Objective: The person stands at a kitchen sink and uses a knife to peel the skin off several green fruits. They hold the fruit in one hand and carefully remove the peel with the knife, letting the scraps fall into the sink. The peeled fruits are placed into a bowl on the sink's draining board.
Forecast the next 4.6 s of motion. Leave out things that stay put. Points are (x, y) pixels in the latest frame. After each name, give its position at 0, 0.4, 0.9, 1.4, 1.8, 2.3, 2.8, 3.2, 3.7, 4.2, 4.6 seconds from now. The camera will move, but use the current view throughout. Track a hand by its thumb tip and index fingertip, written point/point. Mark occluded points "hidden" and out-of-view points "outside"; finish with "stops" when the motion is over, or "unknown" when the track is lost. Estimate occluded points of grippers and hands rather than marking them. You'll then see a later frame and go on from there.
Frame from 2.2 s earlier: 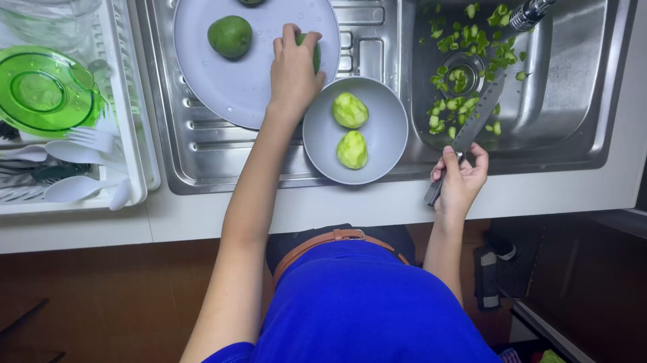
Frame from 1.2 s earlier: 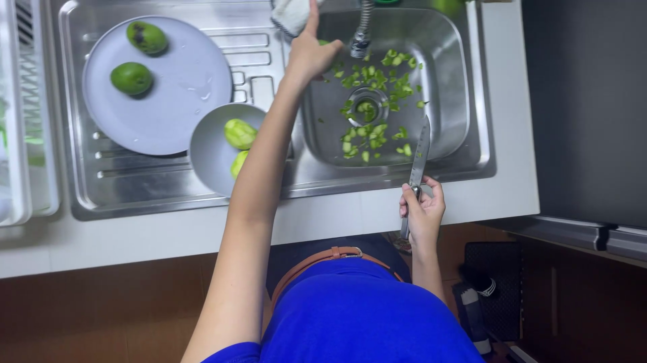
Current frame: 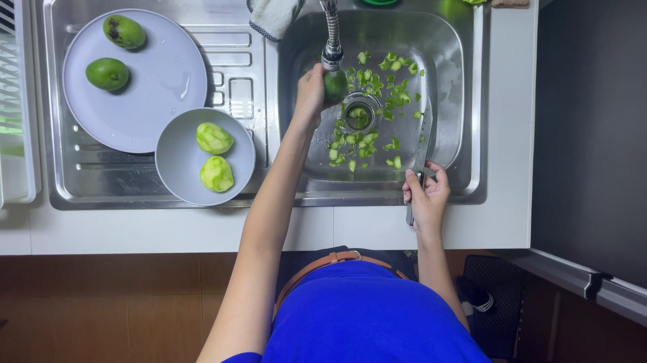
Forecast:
green mango: (334, 86) (310, 33) (308, 75) (319, 151) (327, 158) (331, 155) (329, 156) (331, 155) (337, 160) stops
kitchen knife: (421, 159) (421, 154) (408, 151) (376, 153) (353, 173) (333, 182) (336, 179) (336, 178) (356, 160) (345, 182) (367, 161)
left hand: (320, 66)/(331, 70) (311, 9)/outside (307, 50)/(304, 45) (305, 135)/(322, 136) (312, 140)/(335, 145) (314, 145)/(331, 144) (321, 150)/(324, 146) (315, 152)/(322, 147) (322, 143)/(336, 139) (319, 143)/(344, 144) (321, 140)/(336, 146)
right hand: (409, 171)/(419, 163) (408, 169)/(421, 160) (403, 168)/(407, 154) (376, 182)/(382, 159) (360, 192)/(362, 176) (342, 198)/(348, 186) (343, 194)/(349, 189) (344, 190)/(346, 187) (366, 176)/(366, 169) (353, 198)/(359, 188) (374, 178)/(380, 170)

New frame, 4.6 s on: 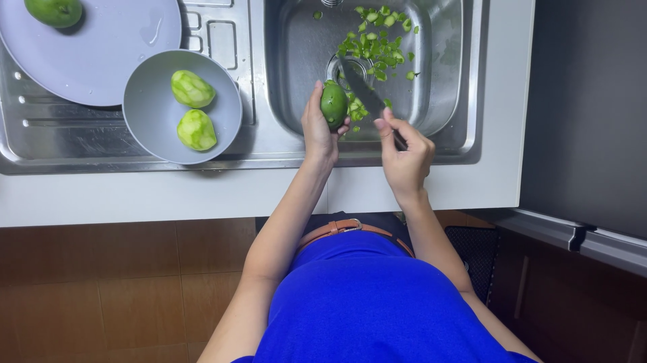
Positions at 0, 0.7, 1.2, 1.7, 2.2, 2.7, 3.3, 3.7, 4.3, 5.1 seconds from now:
green mango: (334, 105) (339, 119) (334, 119) (351, 138) (349, 136) (332, 113) (345, 134) (335, 109) outside outside
kitchen knife: (371, 102) (355, 105) (351, 117) (383, 109) (375, 119) (341, 131) (359, 108) (369, 98) (367, 81) (341, 20)
left hand: (318, 83)/(334, 92) (320, 100)/(331, 111) (319, 96)/(327, 99) (364, 134)/(357, 106) (364, 134)/(354, 78) (314, 106)/(319, 95) (326, 121)/(332, 129) (336, 97)/(325, 93) outside outside
right hand: (378, 120)/(384, 113) (362, 120)/(366, 117) (357, 134)/(366, 126) (379, 125)/(422, 96) (371, 134)/(408, 103) (350, 150)/(357, 143) (365, 119)/(372, 124) (382, 118)/(383, 130) (373, 93)/(375, 73) (337, 36)/(359, 0)

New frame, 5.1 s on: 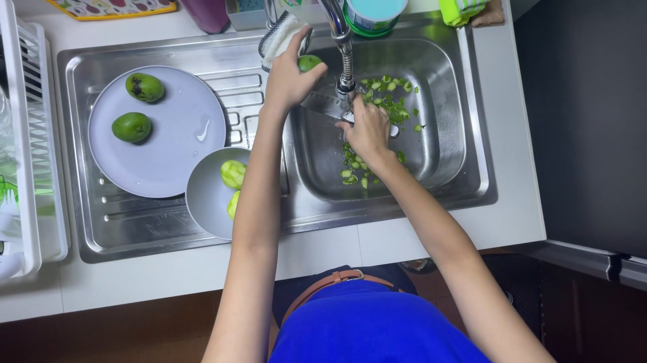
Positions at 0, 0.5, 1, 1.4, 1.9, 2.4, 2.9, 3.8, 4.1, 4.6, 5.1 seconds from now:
green mango: (308, 65) (310, 53) (306, 68) (309, 64) (309, 66) (307, 67) (297, 71) (344, 162) (349, 174) stops
kitchen knife: (340, 113) (340, 106) (340, 101) (339, 102) (340, 100) (339, 101) (364, 106) (388, 158) (375, 159) (349, 200) (354, 198)
left hand: (322, 69)/(307, 23) (327, 63)/(305, 29) (322, 73)/(296, 27) (324, 69)/(302, 25) (325, 72)/(302, 24) (325, 78)/(303, 31) (314, 80)/(292, 46) (328, 146)/(349, 150) (337, 152)/(349, 158) (325, 161)/(338, 165) (333, 166)/(340, 167)
right hand: (338, 126)/(353, 97) (350, 109)/(349, 118) (346, 100)/(341, 114) (344, 101)/(338, 112) (345, 98)/(337, 104) (345, 104)/(337, 111) (372, 110)/(364, 119) (393, 185)/(397, 168) (390, 187)/(385, 176) (360, 216)/(365, 204) (361, 213)/(366, 209)

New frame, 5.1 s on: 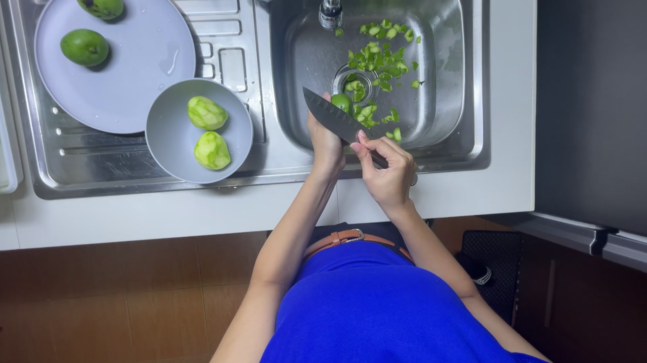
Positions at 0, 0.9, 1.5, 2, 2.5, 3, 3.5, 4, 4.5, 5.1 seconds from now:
green mango: (341, 106) (340, 112) (346, 118) (343, 116) (344, 123) (338, 124) (336, 109) (343, 118) (332, 119) (336, 107)
kitchen knife: (348, 128) (349, 132) (338, 127) (337, 125) (337, 113) (369, 81) (343, 131) (340, 131) (364, 88) (365, 115)
left hand: (326, 98)/(334, 100) (320, 96)/(336, 104) (334, 110)/(341, 113) (321, 110)/(332, 108) (323, 111)/(336, 110) (321, 109)/(330, 118) (319, 98)/(329, 99) (331, 108)/(335, 107) (317, 99)/(332, 104) (321, 83)/(334, 103)
right hand: (354, 144)/(360, 141) (359, 147)/(362, 141) (345, 143)/(350, 142) (346, 137)/(349, 135) (347, 127)/(347, 123) (379, 95)/(378, 102) (354, 146)/(358, 139) (344, 146)/(351, 138) (376, 102)/(375, 115) (376, 127)/(372, 137)

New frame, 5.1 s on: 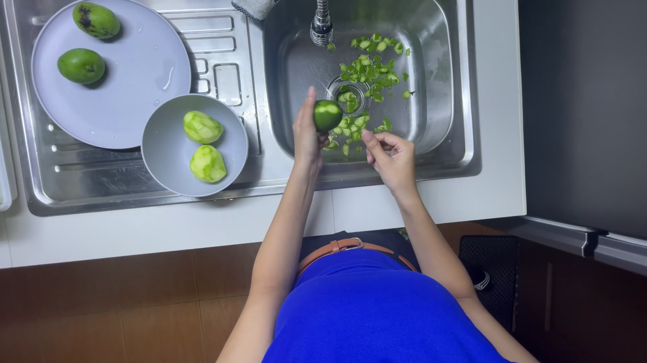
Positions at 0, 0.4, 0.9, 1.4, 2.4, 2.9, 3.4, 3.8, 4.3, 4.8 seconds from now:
kitchen knife: (356, 123) (358, 129) (363, 125) (346, 138) (343, 138) (338, 136) (337, 139) (369, 105) (339, 147) (338, 136)
left hand: (311, 92)/(325, 111) (293, 94)/(317, 103) (298, 90)/(328, 100) (307, 90)/(328, 96) (319, 96)/(339, 111) (314, 102)/(337, 105) (318, 104)/(335, 113) (299, 103)/(324, 104) (301, 104)/(316, 108) (313, 111)/(328, 116)
right hand: (366, 135)/(363, 145) (370, 144)/(365, 150) (375, 143)/(370, 141) (357, 154)/(358, 148) (352, 155)/(357, 146) (348, 153)/(352, 148) (346, 153)/(351, 147) (377, 121)/(376, 124) (350, 160)/(353, 152) (342, 152)/(348, 143)

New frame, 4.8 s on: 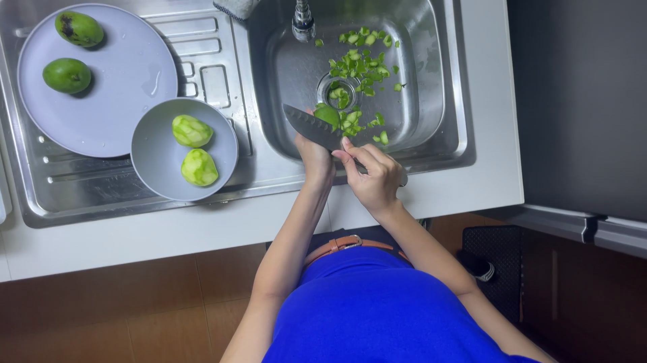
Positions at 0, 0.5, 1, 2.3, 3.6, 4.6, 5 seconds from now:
green mango: (326, 119) (321, 127) (329, 135) (322, 127) (335, 141) (318, 126) (324, 129)
kitchen knife: (333, 138) (351, 123) (347, 127) (332, 155) (335, 101) (338, 155) (334, 150)
left hand: (308, 114)/(323, 118) (301, 111)/(325, 109) (312, 120)/(334, 121) (301, 114)/(314, 117) (316, 127)/(326, 129) (297, 120)/(316, 114) (325, 123)/(324, 118)
right hand: (338, 154)/(343, 145) (362, 135)/(362, 135) (362, 144)/(357, 140) (340, 169)/(349, 157) (345, 118)/(345, 113) (345, 165)/(352, 155) (342, 163)/(347, 157)

